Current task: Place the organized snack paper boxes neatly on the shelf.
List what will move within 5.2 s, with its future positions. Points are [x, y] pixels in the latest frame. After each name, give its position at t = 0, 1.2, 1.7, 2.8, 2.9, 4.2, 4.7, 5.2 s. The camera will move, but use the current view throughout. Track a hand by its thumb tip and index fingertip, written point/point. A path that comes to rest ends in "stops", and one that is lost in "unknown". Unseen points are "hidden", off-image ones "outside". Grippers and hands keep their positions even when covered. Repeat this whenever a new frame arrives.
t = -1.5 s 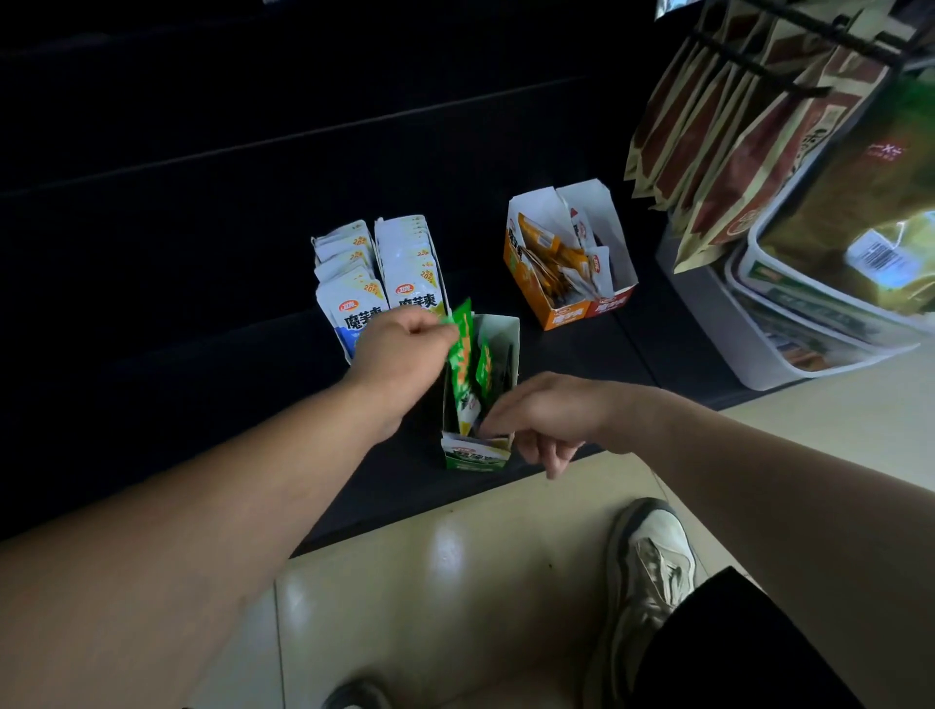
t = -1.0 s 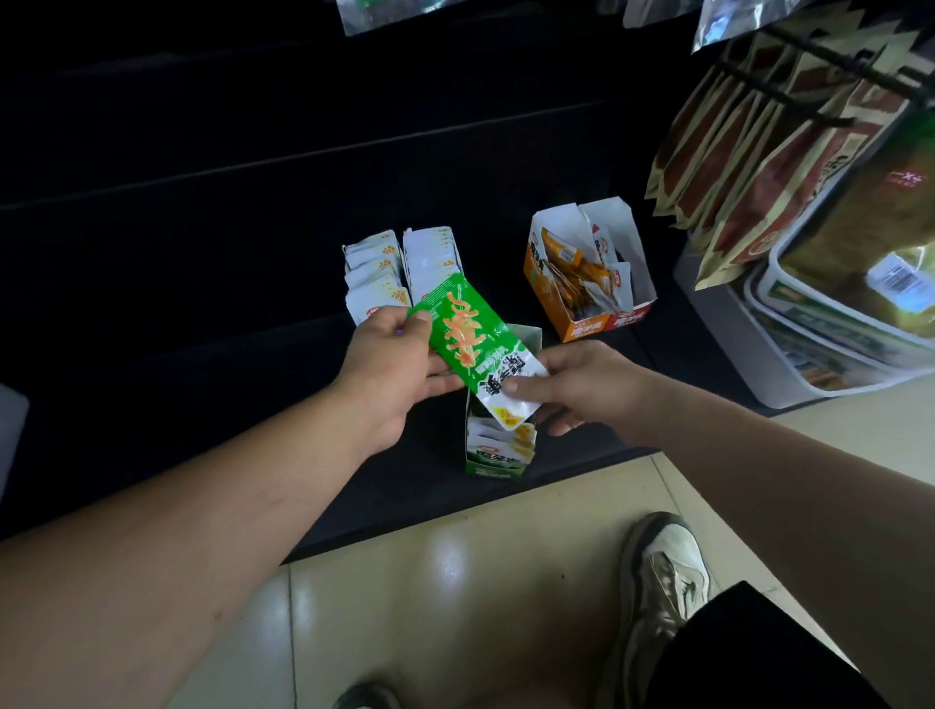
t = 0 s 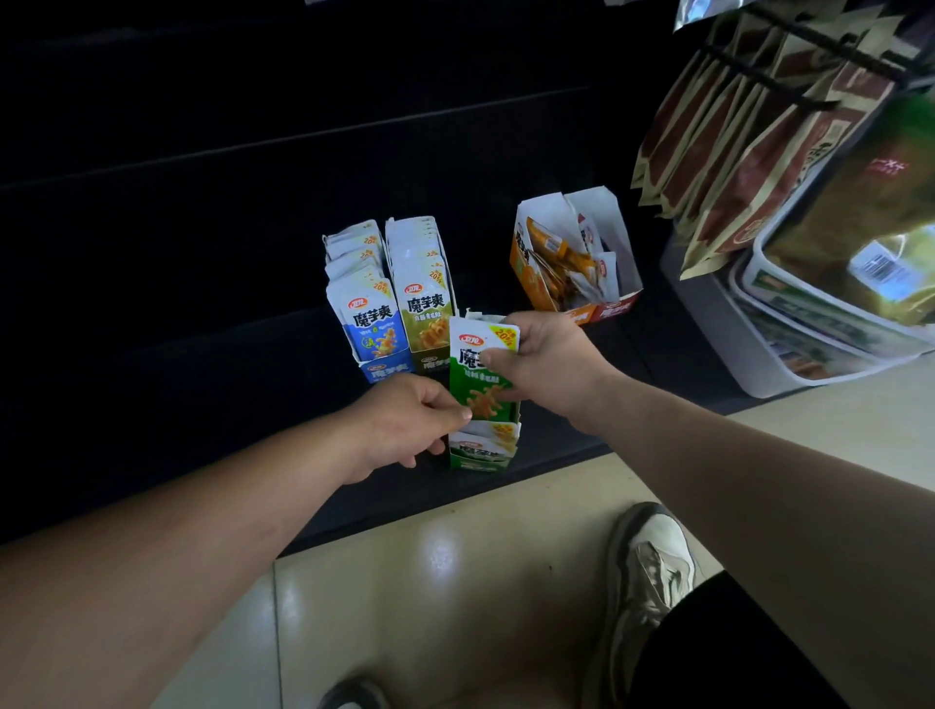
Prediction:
green snack display box: [484, 436] [489, 390] [489, 390] [480, 422] [479, 424] [499, 409] stops
green snack packet: [484, 371] [500, 426] hidden hidden hidden hidden hidden hidden
green snack packet: hidden [468, 364] [468, 364] [525, 318] [523, 335] [483, 416] hidden hidden
pair of green snack packets: hidden hidden hidden hidden hidden [466, 365] [469, 367] [459, 335]
left hand: [469, 410]/[464, 421] [488, 419]/[484, 447] [501, 420]/[447, 443] [481, 393]/[478, 399] [480, 402]/[470, 426] [452, 366]/[447, 383] [457, 354]/[451, 363] [402, 295]/[403, 298]
right hand: [484, 354]/[480, 353] [501, 407]/[505, 419] [502, 411]/[505, 435] [544, 305]/[547, 294] [539, 317]/[545, 304] [496, 404]/[485, 410] [500, 397]/[493, 411] [486, 360]/[488, 366]

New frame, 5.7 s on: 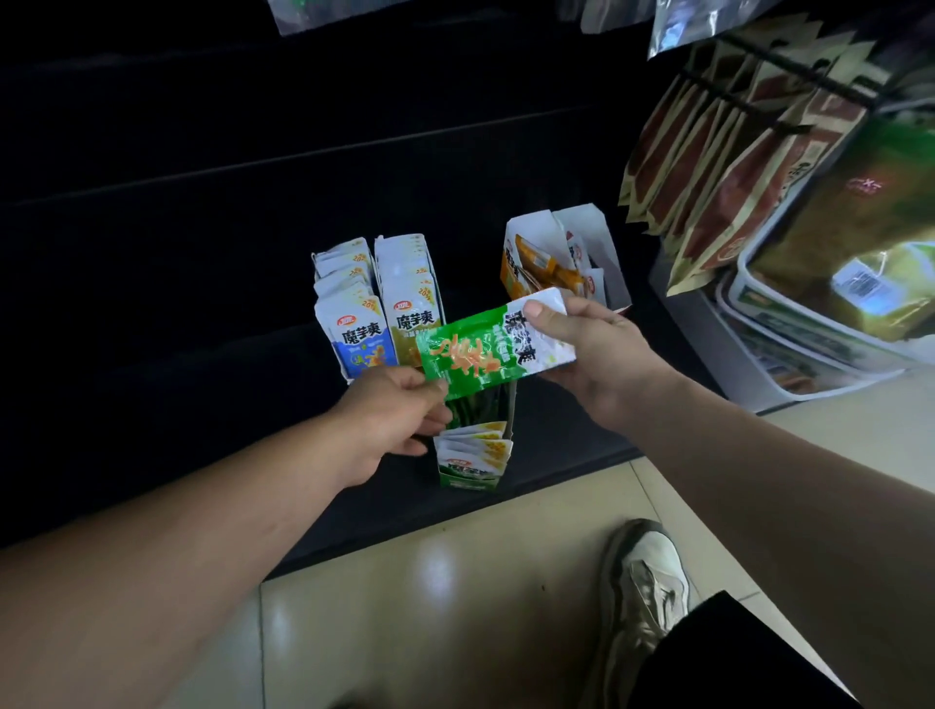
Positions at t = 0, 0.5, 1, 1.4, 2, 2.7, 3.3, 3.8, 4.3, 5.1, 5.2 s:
green snack display box: [475, 430] [475, 430] [475, 430] [475, 430] [475, 430] [475, 430] [474, 417] [467, 418] [456, 397] [468, 377] [468, 377]
pair of green snack packets: [494, 345] [494, 360] [484, 353] [489, 362] [478, 342] [480, 440] [477, 438] hidden hidden hidden hidden
green snack packet: hidden hidden hidden hidden hidden hidden hidden hidden [445, 391] [425, 318] [422, 300]
left hand: [446, 381]/[445, 395] [464, 347]/[468, 334] [426, 334]/[429, 321] [453, 338]/[431, 321] [458, 364]/[460, 358] [429, 412]/[450, 400] [438, 407]/[439, 417] [449, 411]/[446, 427] [434, 407]/[431, 431] [404, 289]/[397, 306] [382, 252]/[376, 272]
right hand: [525, 315]/[531, 313] [506, 340]/[506, 318] [522, 330]/[553, 291] [514, 333]/[540, 283] [499, 328]/[501, 313] [507, 436]/[491, 437] [455, 464]/[467, 434] [510, 452]/[494, 422] [490, 453]/[487, 442] [497, 430]/[478, 399] [498, 413]/[478, 400]

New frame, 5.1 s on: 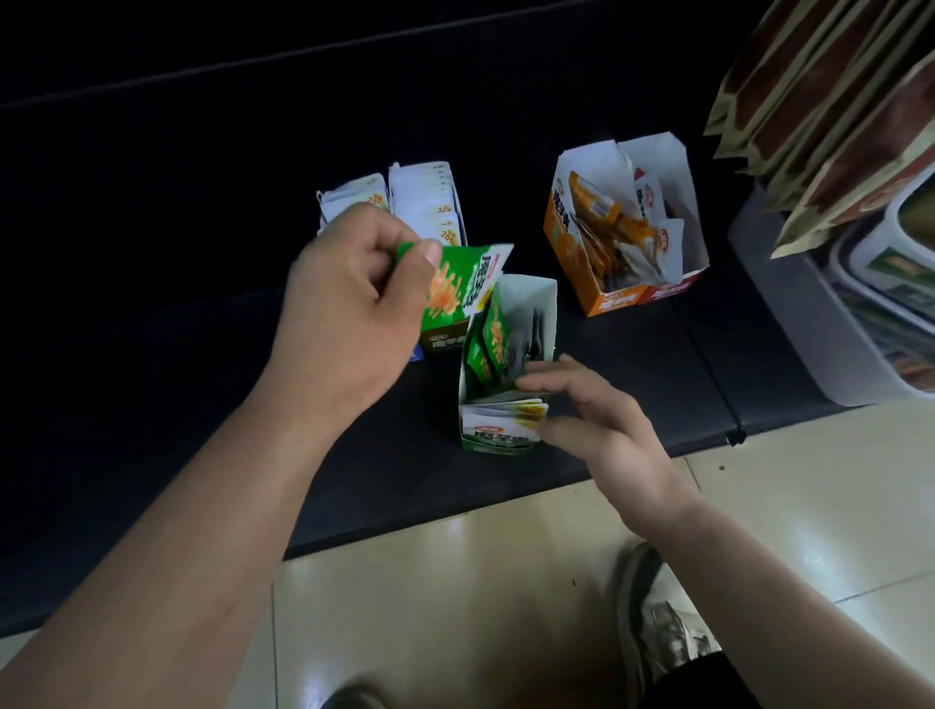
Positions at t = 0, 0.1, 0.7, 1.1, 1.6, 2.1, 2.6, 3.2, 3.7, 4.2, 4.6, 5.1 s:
green snack packet: [454, 284] [451, 259] [555, 328] [578, 270] [505, 358] [502, 378] hidden hidden hidden hidden hidden hidden
green snack packet: hidden hidden hidden hidden hidden [486, 335] [495, 346] [464, 303] [542, 320] [549, 323] [536, 345] [498, 392]
left hand: [427, 243]/[416, 266] [396, 189]/[387, 218] [481, 313]/[475, 322] [507, 400]/[506, 390] [491, 380]/[464, 336] [465, 373]/[489, 377] [494, 353]/[485, 366] [411, 294]/[422, 306] [468, 329]/[472, 326] [493, 380]/[478, 364] [487, 383]/[489, 361] [436, 380]/[465, 366]
right hand: [541, 428]/[516, 387] [542, 408]/[517, 389] [565, 364]/[553, 335] [602, 295]/[596, 268] [541, 360]/[524, 371] [547, 366]/[515, 374] [540, 377]/[524, 392] [558, 363]/[538, 362] [567, 331]/[566, 324] [591, 316]/[576, 312] [573, 336]/[560, 323] [529, 361]/[511, 396]

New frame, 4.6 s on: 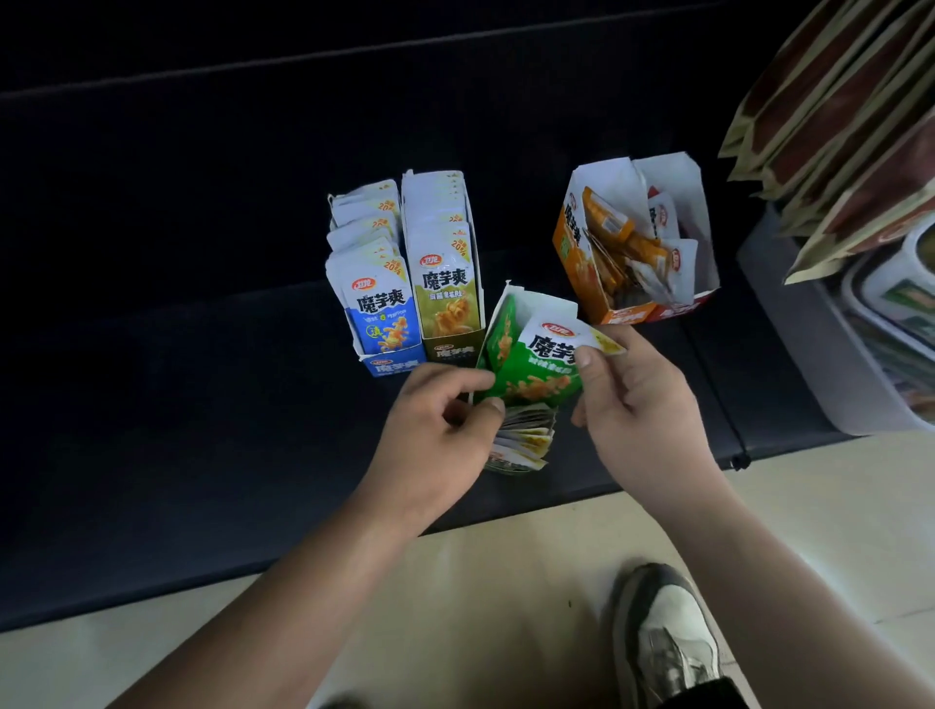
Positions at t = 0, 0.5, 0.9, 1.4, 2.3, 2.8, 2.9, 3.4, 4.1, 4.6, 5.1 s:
green snack display box: [520, 412] [522, 388] [525, 387] [525, 387] [525, 387] [536, 415] [542, 411] [543, 396] [544, 389] [545, 414] [545, 414]
green snack packet: [546, 363] [505, 409] hidden hidden hidden hidden hidden hidden hidden hidden hidden
green snack packet: [501, 333] [501, 333] [521, 358] [495, 311] [616, 289] [560, 364] [552, 373] [529, 418] hidden hidden hidden
green snack packet: hidden hidden hidden hidden hidden hidden [559, 344] [559, 344] [559, 344] [537, 337] [554, 334]
left hand: [494, 399]/[497, 376] [442, 392]/[472, 380] [507, 357]/[490, 361] [429, 298]/[434, 306] [521, 401]/[519, 375] [515, 387]/[515, 401] [523, 408]/[515, 406] [531, 463]/[509, 409] [540, 455]/[512, 394] [518, 339]/[498, 357] [462, 330]/[483, 329]
right hand: [584, 355]/[572, 341] [539, 379]/[519, 413] [546, 390]/[522, 417] [551, 394]/[531, 393] [641, 305]/[638, 294] [574, 361]/[561, 350] [570, 376]/[559, 366] [555, 388]/[561, 438] [566, 366]/[555, 421] [618, 365]/[559, 390] [606, 358]/[589, 355]

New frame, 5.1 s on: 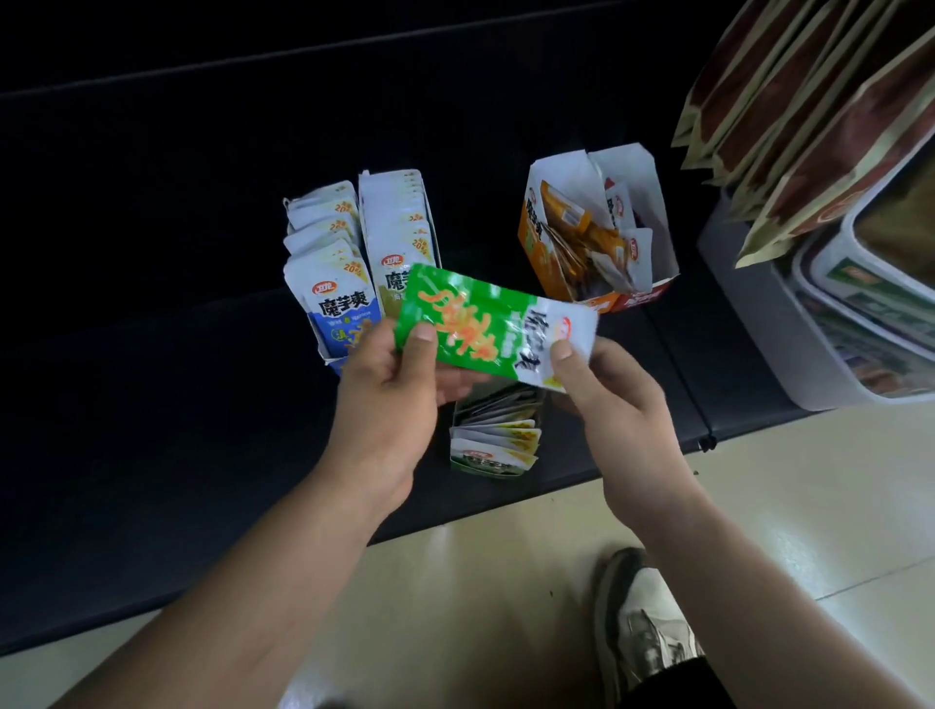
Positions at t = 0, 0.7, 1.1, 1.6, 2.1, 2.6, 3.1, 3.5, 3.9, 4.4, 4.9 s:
green snack display box: [495, 417] [495, 417] [509, 386] [511, 374] [477, 371] [482, 382] [501, 375] [500, 390] [514, 385] [511, 383] [468, 407]
green snack packet: [495, 327] [504, 344] [509, 369] [523, 368] [474, 379] [474, 379] hidden hidden hidden hidden [489, 387]
left hand: [420, 328]/[442, 327] [507, 418]/[510, 418] [511, 406]/[498, 395] [543, 446]/[523, 389] [465, 422]/[467, 377] [493, 434]/[458, 406] [482, 417]/[509, 410] [527, 396]/[532, 388] [530, 410]/[509, 405] [503, 395]/[499, 414] [501, 369]/[491, 387]
right hand: [563, 349]/[548, 347] [549, 322]/[540, 310] [522, 357]/[514, 345] [535, 360]/[520, 361] [534, 379]/[528, 348] [539, 400]/[523, 381] [564, 357]/[545, 312] [572, 375]/[547, 350] [575, 384]/[545, 366] [572, 376]/[545, 358] [547, 369]/[540, 345]

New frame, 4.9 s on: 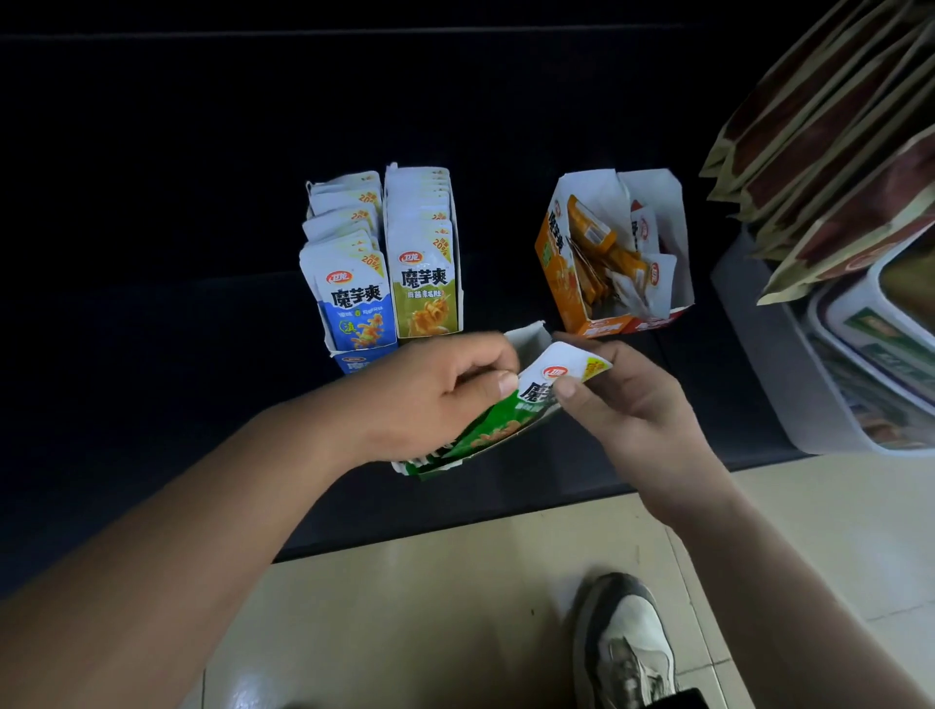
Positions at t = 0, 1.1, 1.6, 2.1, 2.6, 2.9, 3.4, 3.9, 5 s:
green snack display box: [482, 417] [475, 399] [491, 430] [491, 430] [491, 430] [491, 430] [490, 442] [483, 439] [535, 325]
green snack packet: [514, 401] [498, 374] [505, 362] [513, 381] [519, 373] [493, 407] [493, 407] hidden hidden
left hand: [520, 382]/[507, 399] [428, 478]/[468, 391] [487, 422]/[470, 432] [475, 354]/[491, 331] [468, 319]/[476, 338] [387, 432]/[455, 350] [450, 530]/[467, 343] [490, 477]/[460, 338] [491, 369]/[493, 376]
right hand: [563, 386]/[557, 360] [524, 362]/[518, 360] [530, 340]/[523, 340] [550, 359]/[529, 346] [560, 346]/[556, 312] [525, 381]/[549, 341] [538, 390]/[521, 349] [535, 408]/[514, 359] [553, 391]/[544, 371]

